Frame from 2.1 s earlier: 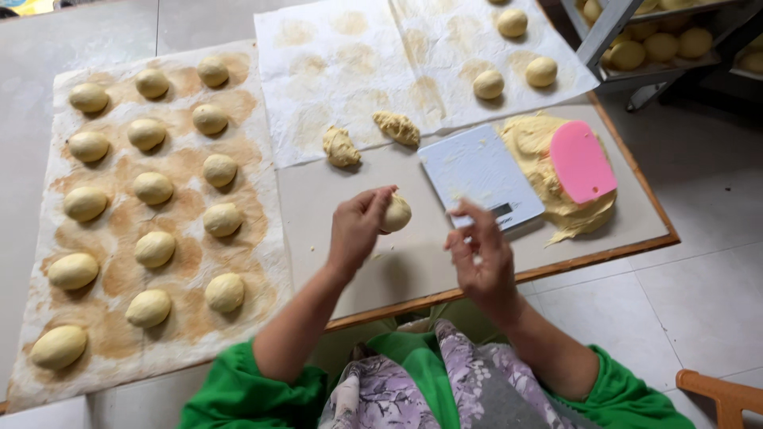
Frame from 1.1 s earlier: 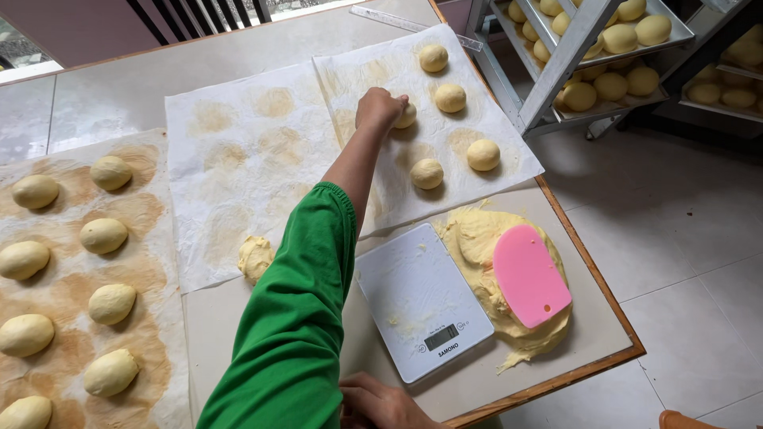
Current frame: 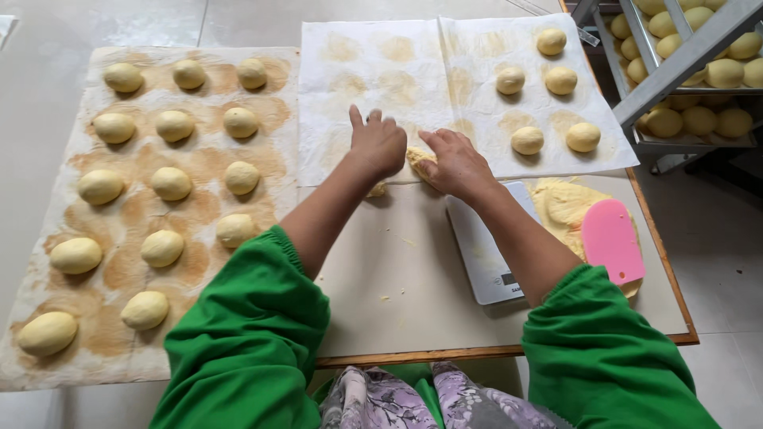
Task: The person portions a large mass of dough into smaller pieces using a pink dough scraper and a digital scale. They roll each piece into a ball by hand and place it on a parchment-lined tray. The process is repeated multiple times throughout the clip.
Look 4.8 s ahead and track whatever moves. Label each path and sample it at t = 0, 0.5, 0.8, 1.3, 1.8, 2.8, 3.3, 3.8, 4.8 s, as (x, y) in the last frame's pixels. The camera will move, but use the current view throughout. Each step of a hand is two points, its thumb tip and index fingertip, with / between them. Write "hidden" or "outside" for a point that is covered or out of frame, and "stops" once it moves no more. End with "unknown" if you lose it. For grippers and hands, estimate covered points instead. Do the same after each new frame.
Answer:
yellow dough portion: (421, 161) (447, 153) (452, 167) (417, 211) (378, 258) (381, 276) (385, 247) (362, 272) (388, 257)
left hand: (394, 149)/(394, 142) (391, 162)/(385, 155) (389, 163)/(381, 154) (385, 221)/(378, 190) (360, 280)/(355, 256) (387, 310)/(330, 240) (355, 277)/(302, 241) (349, 284)/(299, 255) (348, 289)/(294, 259)
right hand: (419, 163)/(420, 133) (451, 145)/(459, 129) (450, 181)/(458, 160) (360, 270)/(363, 251) (365, 298)/(358, 282) (370, 282)/(373, 265) (365, 244)/(378, 220) (345, 300)/(343, 276) (368, 258)/(380, 232)

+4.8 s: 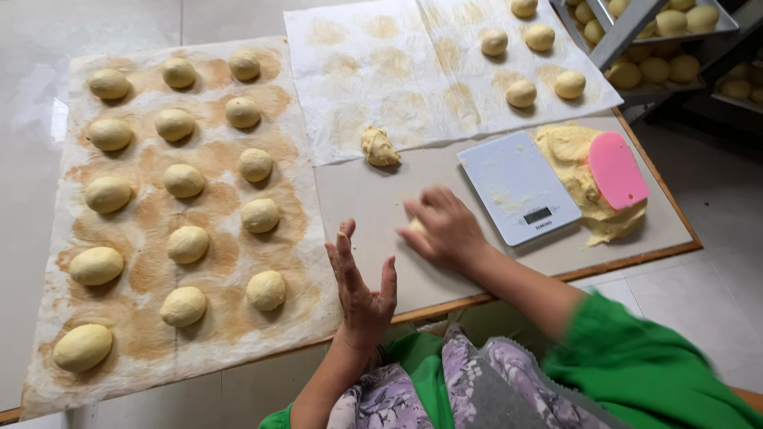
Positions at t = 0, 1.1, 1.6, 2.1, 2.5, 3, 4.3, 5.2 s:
yellow dough portion: (418, 228) (429, 250) (414, 212) (385, 235) (384, 231) hidden (418, 246) (410, 248)
left hand: (392, 259)/(340, 234) (389, 258)/(326, 239) (385, 254)/(316, 240) (384, 254)/(312, 240) (385, 255)/(313, 240) (383, 256)/(308, 243) (381, 255)/(308, 246) (392, 233)/(408, 234)
right hand: (401, 231)/(407, 205) (416, 272)/(423, 218) (395, 221)/(414, 170) (358, 250)/(361, 202) (358, 252)/(364, 197) (369, 293)/(359, 254) (408, 266)/(416, 209) (413, 258)/(410, 250)

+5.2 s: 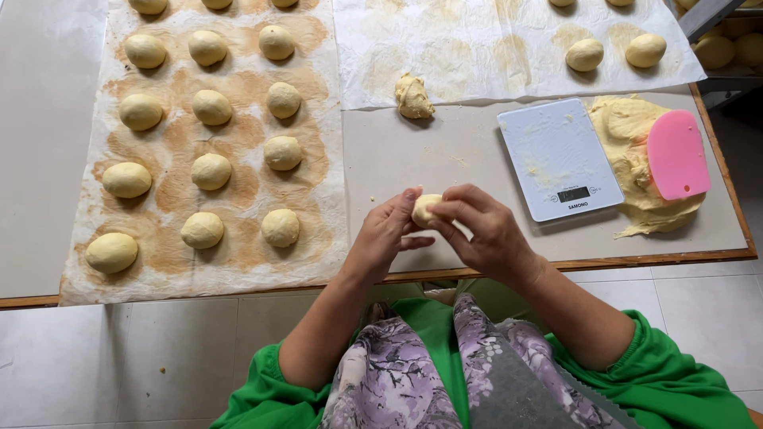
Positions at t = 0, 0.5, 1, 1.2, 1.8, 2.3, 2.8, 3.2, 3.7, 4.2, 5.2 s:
yellow dough portion: (428, 210) (438, 212) (448, 214) (458, 226) (458, 201) (444, 204) (425, 154) (413, 121) outside outside outside
left hand: (412, 192)/(428, 196) (446, 216)/(451, 194) (454, 223)/(439, 172) (467, 236)/(471, 187) (448, 211)/(449, 178) (434, 203)/(440, 179) (489, 248)/(482, 189) (411, 75)/(420, 113) outside outside (375, 78)/(395, 61)
right hand: (429, 220)/(427, 211) (454, 213)/(440, 207) (449, 214)/(446, 210) (459, 212)/(452, 213) (460, 217)/(457, 209) (497, 206)/(494, 194) (464, 208)/(461, 208) (474, 185)/(476, 152) (461, 211)/(457, 185) (460, 212)/(453, 194) (411, 137)/(409, 125)

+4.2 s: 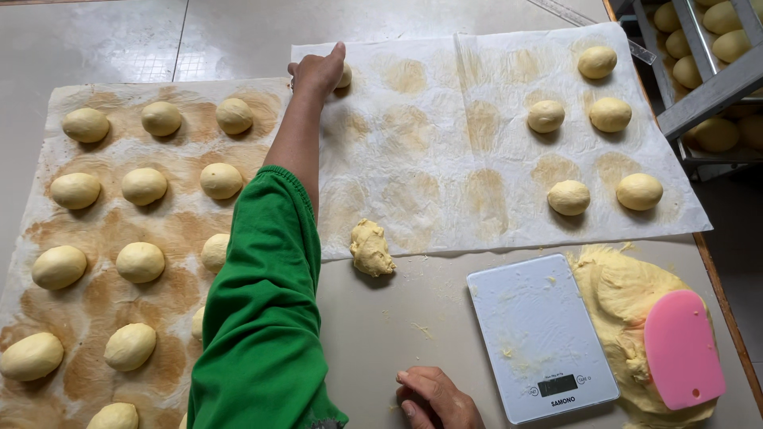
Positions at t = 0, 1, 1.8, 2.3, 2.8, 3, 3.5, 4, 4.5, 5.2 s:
yellow dough portion: (340, 75) (316, 86) stops
yellow dough portion: (372, 249) (363, 272) (446, 279) (363, 337) (381, 401) (388, 391) (386, 366) (392, 307) (397, 314) (405, 325)
left hand: (339, 45)/(323, 68) (329, 204)/(352, 182) (326, 208)/(337, 195) (297, 244)/(325, 193) (388, 417)/(370, 359) (391, 392)/(370, 347) outside/(304, 393) (329, 417)/(275, 390) (330, 424)/(281, 394) (326, 428)/(276, 400)
right hand: (407, 400)/(400, 376) (349, 314)/(348, 296) (429, 316)/(430, 290) (356, 362)/(357, 326) (401, 403)/(376, 369) (444, 418)/(439, 408) (367, 385)/(376, 341) (362, 313)/(380, 281) (332, 362)/(335, 328) (376, 334)/(403, 311)

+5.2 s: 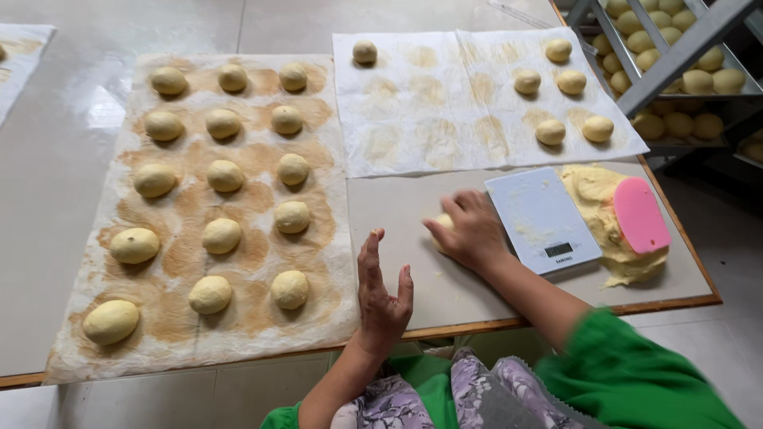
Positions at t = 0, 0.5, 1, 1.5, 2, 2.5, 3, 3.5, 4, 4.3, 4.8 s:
yellow dough portion: (444, 224) (438, 231) (432, 239) (426, 248) (440, 255) (443, 226) (425, 226) (424, 228) (422, 229) (421, 230) (421, 243)
left hand: (404, 266)/(372, 233) (402, 269)/(357, 238) (398, 270)/(351, 241) (401, 269)/(355, 240) (400, 270)/(356, 238) (403, 270)/(357, 239) (405, 271)/(357, 241) (403, 273)/(356, 244) (402, 272)/(346, 245) stops
right hand: (425, 223)/(444, 208) (384, 250)/(397, 208) (396, 249)/(390, 233) (406, 296)/(407, 263) (428, 270)/(430, 233) (428, 230)/(440, 202) (400, 219)/(411, 193) (381, 260)/(385, 221) (401, 286)/(399, 237) (397, 234)/(411, 191) (373, 274)/(380, 232)

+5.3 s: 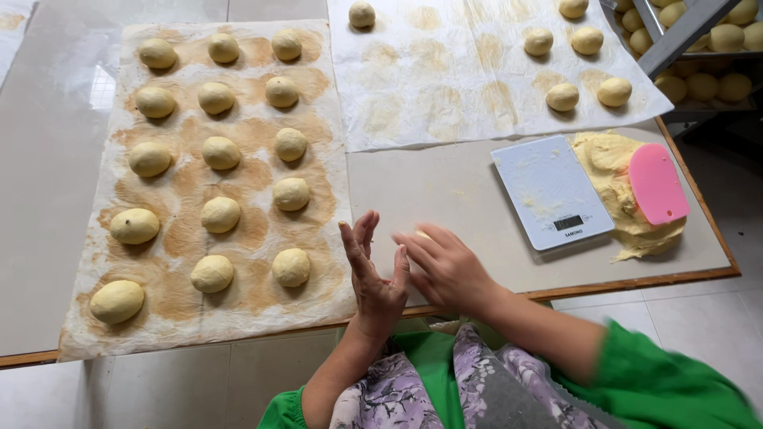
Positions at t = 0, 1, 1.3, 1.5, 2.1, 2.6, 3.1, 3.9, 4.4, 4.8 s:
yellow dough portion: (422, 238) (454, 232) (442, 260) (434, 220) (446, 245) (450, 243) hidden hidden (460, 273) (471, 255)
left hand: (401, 249)/(340, 225) (406, 249)/(345, 226) (403, 250)/(338, 228) (405, 249)/(341, 227) (401, 252)/(341, 225) (418, 232)/(423, 228) (481, 273)/(479, 238) (512, 300)/(482, 224) (447, 258)/(423, 209) (474, 259)/(483, 230)
right hand: (404, 276)/(394, 237) (439, 247)/(464, 189) (425, 285)/(439, 226) (407, 231)/(433, 167) (458, 244)/(473, 187) (449, 257)/(450, 236) (468, 258)/(465, 257) (467, 258)/(470, 255) (481, 267)/(481, 217) (473, 263)/(474, 255)

